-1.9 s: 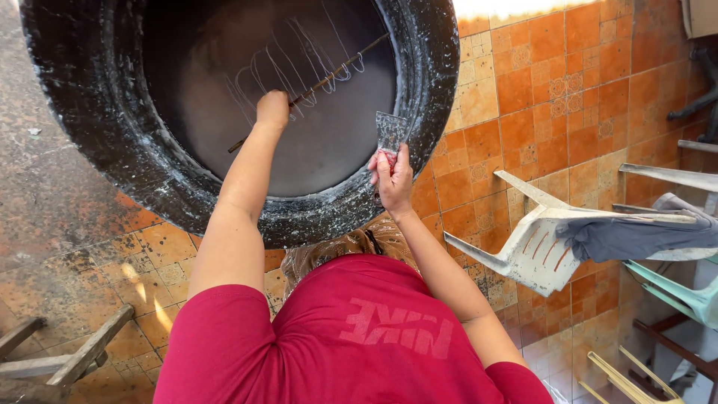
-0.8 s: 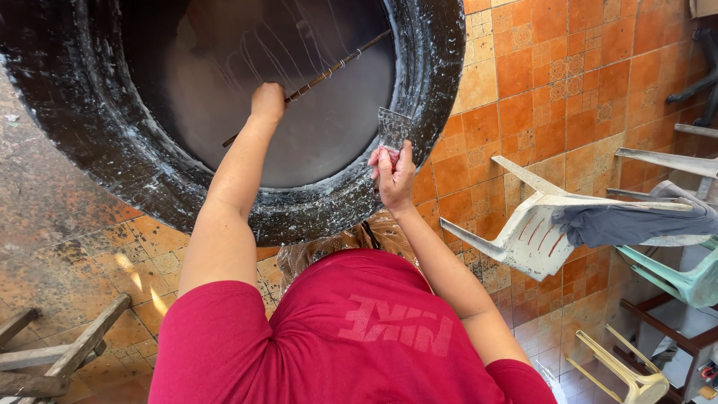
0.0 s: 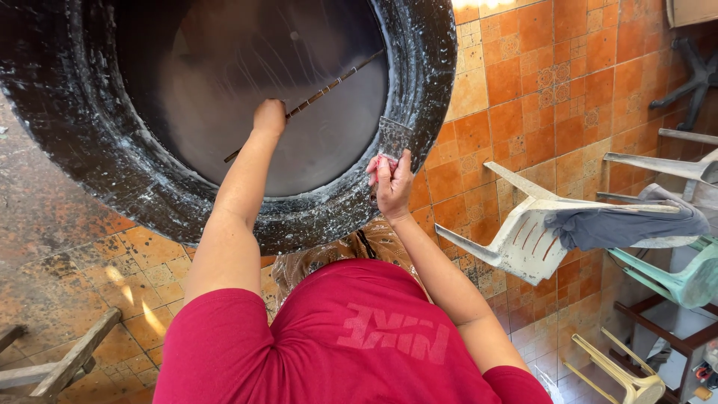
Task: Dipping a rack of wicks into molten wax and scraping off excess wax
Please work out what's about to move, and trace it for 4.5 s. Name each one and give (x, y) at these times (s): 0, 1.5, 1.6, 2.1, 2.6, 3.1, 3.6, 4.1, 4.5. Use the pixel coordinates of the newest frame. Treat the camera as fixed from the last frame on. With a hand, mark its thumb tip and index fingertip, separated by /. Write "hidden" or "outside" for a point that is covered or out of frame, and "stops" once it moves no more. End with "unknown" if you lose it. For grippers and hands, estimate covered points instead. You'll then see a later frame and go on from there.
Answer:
wooden rod with white wicks: (311, 100) (296, 108) (299, 108) (308, 109) (312, 111) (315, 111) (316, 108) (313, 115) (314, 116)
red-handled metal scraper: (392, 150) (363, 70) (366, 70) (373, 67) (381, 67) (384, 66) (387, 66) (389, 60) (390, 66)
left hand: (282, 116)/(282, 115) (273, 120)/(260, 115) (265, 123)/(259, 120) (254, 125)/(244, 121) (237, 149)/(245, 136) (241, 151)/(247, 136) (254, 143)/(254, 131) (217, 173)/(225, 159) (233, 162)/(229, 159)
right hand: (384, 158)/(380, 158) (361, 89)/(357, 82) (363, 90)/(358, 84) (368, 88)/(362, 78) (375, 89)/(372, 78) (377, 87)/(374, 77) (379, 88)/(374, 77) (383, 82)/(381, 72) (385, 88)/(381, 78)

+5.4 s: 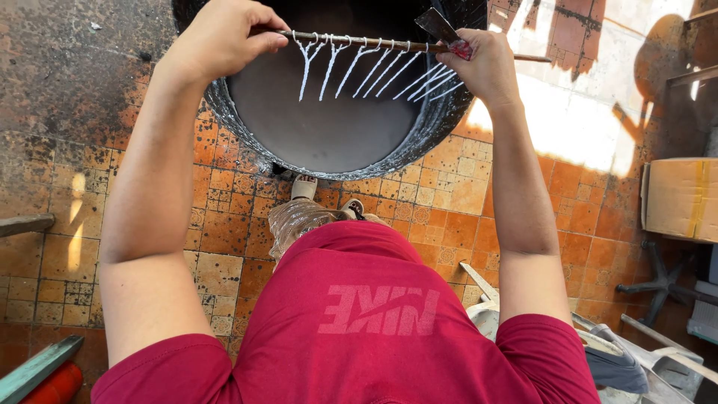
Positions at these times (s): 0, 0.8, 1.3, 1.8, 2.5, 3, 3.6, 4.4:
wooden rod with white wicks: (384, 43) (379, 40) (380, 40) (373, 39) (369, 38) (367, 40) (366, 38) (370, 29)
red-handled metal scraper: (451, 39) (462, 29) (473, 30) (483, 29) (483, 24) (471, 30) (511, 28) (492, 47)
left hand: (284, 41)/(287, 34) (269, 37)/(270, 38) (266, 38)/(267, 38) (258, 40)/(260, 39) (251, 38)/(253, 36) (249, 39)/(252, 38) (243, 38)/(245, 37) (242, 35)/(244, 34)
right hand: (438, 56)/(439, 45) (449, 45)/(452, 42) (455, 49)/(457, 36) (466, 45)/(466, 34) (459, 35)/(462, 29) (454, 42)/(454, 22) (486, 32)/(488, 27) (468, 41)/(487, 37)

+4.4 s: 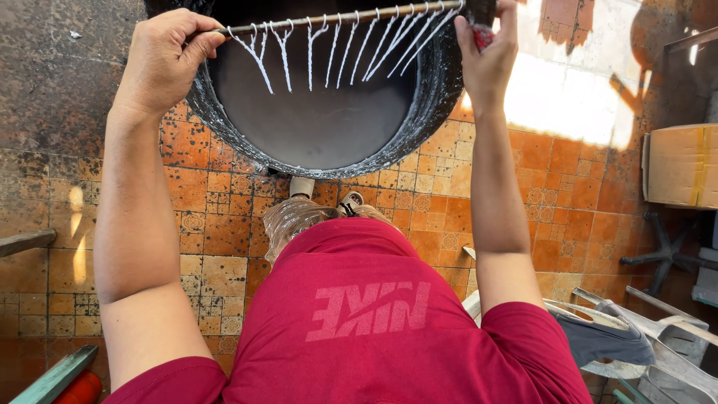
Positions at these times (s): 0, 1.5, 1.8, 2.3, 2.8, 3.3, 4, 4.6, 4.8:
wooden rod with white wicks: (353, 17) outside outside stops
red-handled metal scraper: (481, 26) (388, 97) (429, 76) (398, 65) (382, 79) (384, 96) (346, 65) (332, 85) (330, 94)
left hand: (221, 35)/(223, 33) (194, 24)/(198, 29) (196, 31)/(199, 34) (195, 33)/(198, 37) (190, 32)/(194, 34) (200, 37)/(207, 38) (214, 48)/(220, 50) (220, 42)/(227, 44) (218, 38)/(225, 38)
right hand: (457, 22)/(476, 16) (390, 105)/(392, 105) (421, 86)/(423, 76) (399, 75)/(401, 67) (382, 87)/(386, 85) (380, 112)/(385, 116) (342, 80)/(345, 67) (334, 100)/(342, 101) (333, 106)/(339, 107)

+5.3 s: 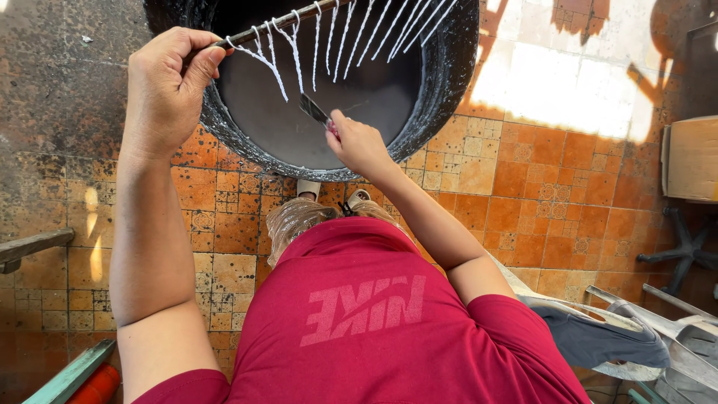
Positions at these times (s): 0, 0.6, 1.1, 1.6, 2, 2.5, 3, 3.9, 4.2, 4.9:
wooden rod with white wicks: (338, 3) (356, 8) (359, 10) (350, 7) (355, 7) (357, 7) (361, 19) (372, 21) stops
red-handled metal scraper: (325, 120) (321, 80) (324, 110) (321, 123) (304, 92) (311, 118) (370, 66) (354, 67) (331, 95) (311, 110)
left hand: (217, 49)/(224, 51) (235, 54)/(240, 57) (236, 55)/(241, 58) (232, 54)/(237, 58) (238, 54)/(242, 58) (239, 51)/(244, 57) (247, 59)/(251, 65) (256, 63)/(256, 69) stops
right hand: (330, 131)/(338, 130) (320, 95)/(328, 90) (325, 121)/(333, 121) (325, 135)/(332, 136) (305, 107)/(315, 106) (316, 128)/(322, 128) (348, 96)/(347, 89) (332, 88)/(343, 85) (330, 106)/(325, 101) (312, 118)/(322, 117)

